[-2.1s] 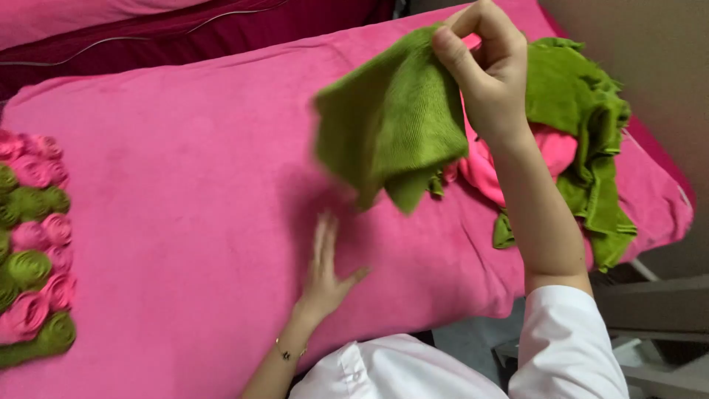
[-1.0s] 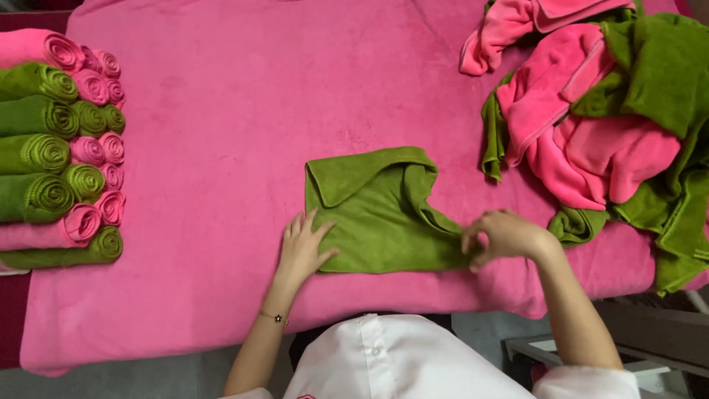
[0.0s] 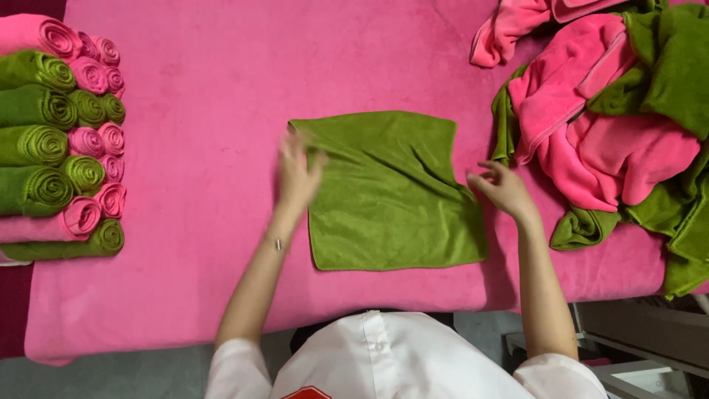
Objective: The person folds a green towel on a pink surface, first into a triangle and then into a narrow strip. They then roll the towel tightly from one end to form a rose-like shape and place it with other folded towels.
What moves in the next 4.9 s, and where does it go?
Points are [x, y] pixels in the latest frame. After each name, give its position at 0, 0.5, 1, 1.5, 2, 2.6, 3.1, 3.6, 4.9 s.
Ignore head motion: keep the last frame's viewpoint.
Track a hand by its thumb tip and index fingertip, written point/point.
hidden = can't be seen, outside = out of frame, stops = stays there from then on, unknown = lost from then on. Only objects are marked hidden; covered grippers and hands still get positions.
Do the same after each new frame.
green towel: [388, 193] [392, 178] [391, 178] [392, 151] [394, 150] [388, 150] [381, 190] [357, 94] [366, 137]
left hand: [325, 153]/[302, 132] [332, 264]/[337, 255] [326, 238]/[328, 235] [340, 194]/[340, 180] [323, 253]/[330, 245] [314, 172]/[318, 168] [317, 236]/[312, 252] [199, 46]/[212, 37] [287, 298]/[305, 289]
right hand: [466, 180]/[475, 166] [460, 90]/[476, 67] [469, 236]/[470, 230] [448, 192]/[446, 175] [466, 251]/[466, 248] [456, 171]/[455, 154] [483, 229]/[476, 224] [506, 29]/[498, 36] [462, 284]/[448, 274]

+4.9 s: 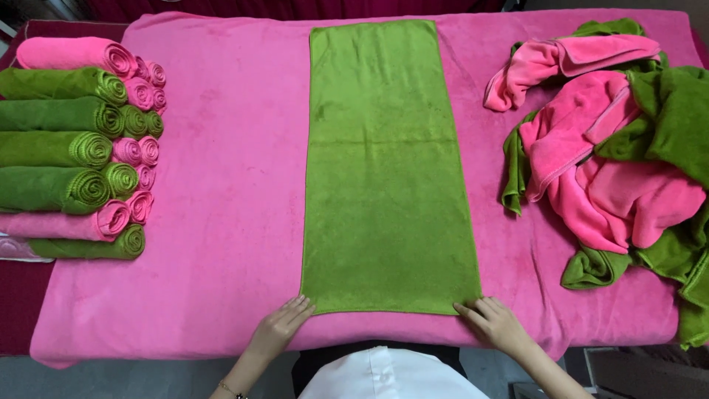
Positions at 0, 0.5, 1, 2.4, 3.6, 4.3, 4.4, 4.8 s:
green towel: [383, 164] [384, 161] [386, 163] [383, 144] [381, 158] [381, 149] [380, 144] [380, 136]
left hand: [295, 315]/[314, 306] [338, 263]/[337, 246] [343, 187]/[311, 170] [307, 59]/[287, 52] [340, 106]/[318, 90] [331, 55]/[319, 38] [334, 49]/[314, 34] [312, 28]/[307, 26]
right hand: [471, 314]/[457, 303] [443, 262]/[440, 240] [438, 178]/[459, 160] [430, 58]/[442, 41] [411, 101]/[420, 86] [444, 161]/[462, 138] [442, 163]/[460, 140] [442, 165]/[457, 140]

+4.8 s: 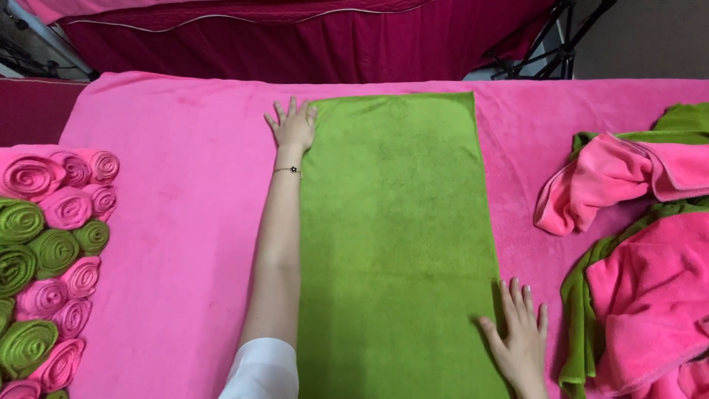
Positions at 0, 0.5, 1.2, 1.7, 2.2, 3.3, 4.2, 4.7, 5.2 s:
green towel: [397, 260] [400, 258] [400, 261] [408, 253] [403, 254] [399, 283] [404, 297] [402, 299] [403, 304]
left hand: [314, 106]/[309, 97] [300, 98]/[296, 89] [379, 145]/[349, 122] [367, 131]/[336, 102] [365, 128]/[352, 106] [326, 248]/[295, 231] [388, 382]/[371, 346] outside outside
right hand: [481, 321]/[504, 282] [476, 323]/[500, 281] [465, 102]/[476, 100] [476, 101]/[481, 95] [412, 119]/[411, 103] [470, 234]/[493, 217] [389, 385]/[399, 351] outside outside

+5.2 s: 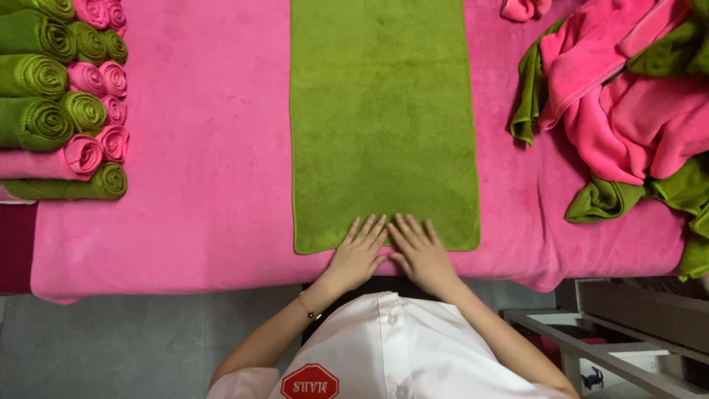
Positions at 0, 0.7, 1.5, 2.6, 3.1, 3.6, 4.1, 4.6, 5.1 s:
green towel: [382, 100] [380, 85] [378, 89] [367, 69] [370, 71] [363, 66] [370, 68] stops
left hand: [389, 259]/[390, 230] [342, 286]/[343, 259] [308, 258]/[305, 250] [296, 247]/[282, 234] [297, 246]/[276, 234] [297, 236]/[277, 227] [358, 107]/[328, 82] [369, 142]/[348, 113] [328, 229]/[312, 205]
right hand: [388, 255]/[385, 226] [444, 281]/[446, 248] [476, 248]/[470, 238] [289, 73]/[295, 72] [287, 78]/[294, 76] [302, 136]/[298, 110] [401, 107]/[407, 76] [388, 119]/[389, 94] [424, 104]/[435, 73]

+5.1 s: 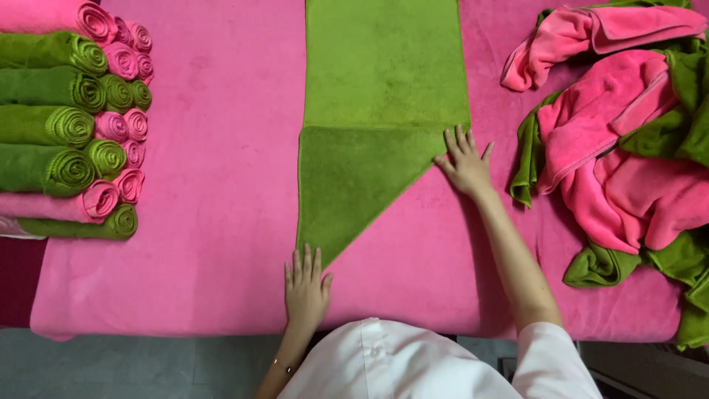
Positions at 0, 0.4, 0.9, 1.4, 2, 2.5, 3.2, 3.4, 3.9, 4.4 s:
green towel: [382, 124] [377, 130] [374, 133] [359, 166] [355, 170] [356, 169] [359, 169] [359, 170] [361, 174] [355, 172]
left hand: [333, 274]/[318, 248] [292, 296]/[288, 290] [258, 298]/[255, 297] [187, 323]/[189, 319] [298, 282]/[299, 264] [276, 293]/[266, 271] [338, 234]/[316, 210] [341, 239]/[316, 214] [325, 183]/[289, 161] [324, 185]/[288, 165]
right hand: [432, 158]/[443, 130] [457, 144]/[452, 141] [455, 145]/[457, 141] [436, 213]/[429, 201] [369, 247]/[368, 244] [377, 244]/[374, 233] [333, 246]/[329, 221] [375, 233]/[383, 199] [364, 226]/[368, 195] [340, 180]/[337, 153]

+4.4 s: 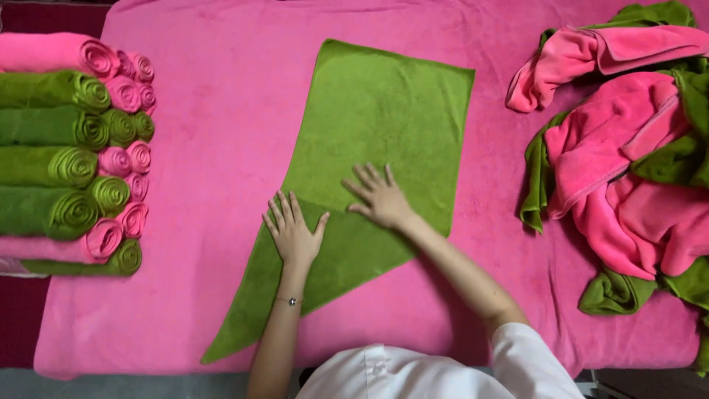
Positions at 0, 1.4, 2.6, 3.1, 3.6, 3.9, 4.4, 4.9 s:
green towel: [360, 199] [338, 186] [321, 188] [322, 181] [320, 181] [319, 179] [321, 184] [322, 188]
left hand: [329, 214]/[291, 193] [365, 220]/[364, 218] [288, 202]/[279, 211] [351, 221]/[316, 194] [346, 220]/[312, 192] [347, 219]/[314, 192] [321, 211]/[305, 194] [304, 211]/[295, 190]
right hand: [345, 209]/[341, 180] [434, 29]/[440, 28] [319, 45]/[321, 39] [335, 154]/[326, 126] [347, 66]/[340, 60] [298, 97]/[295, 75] [300, 145]/[295, 118] [315, 304]/[304, 253]

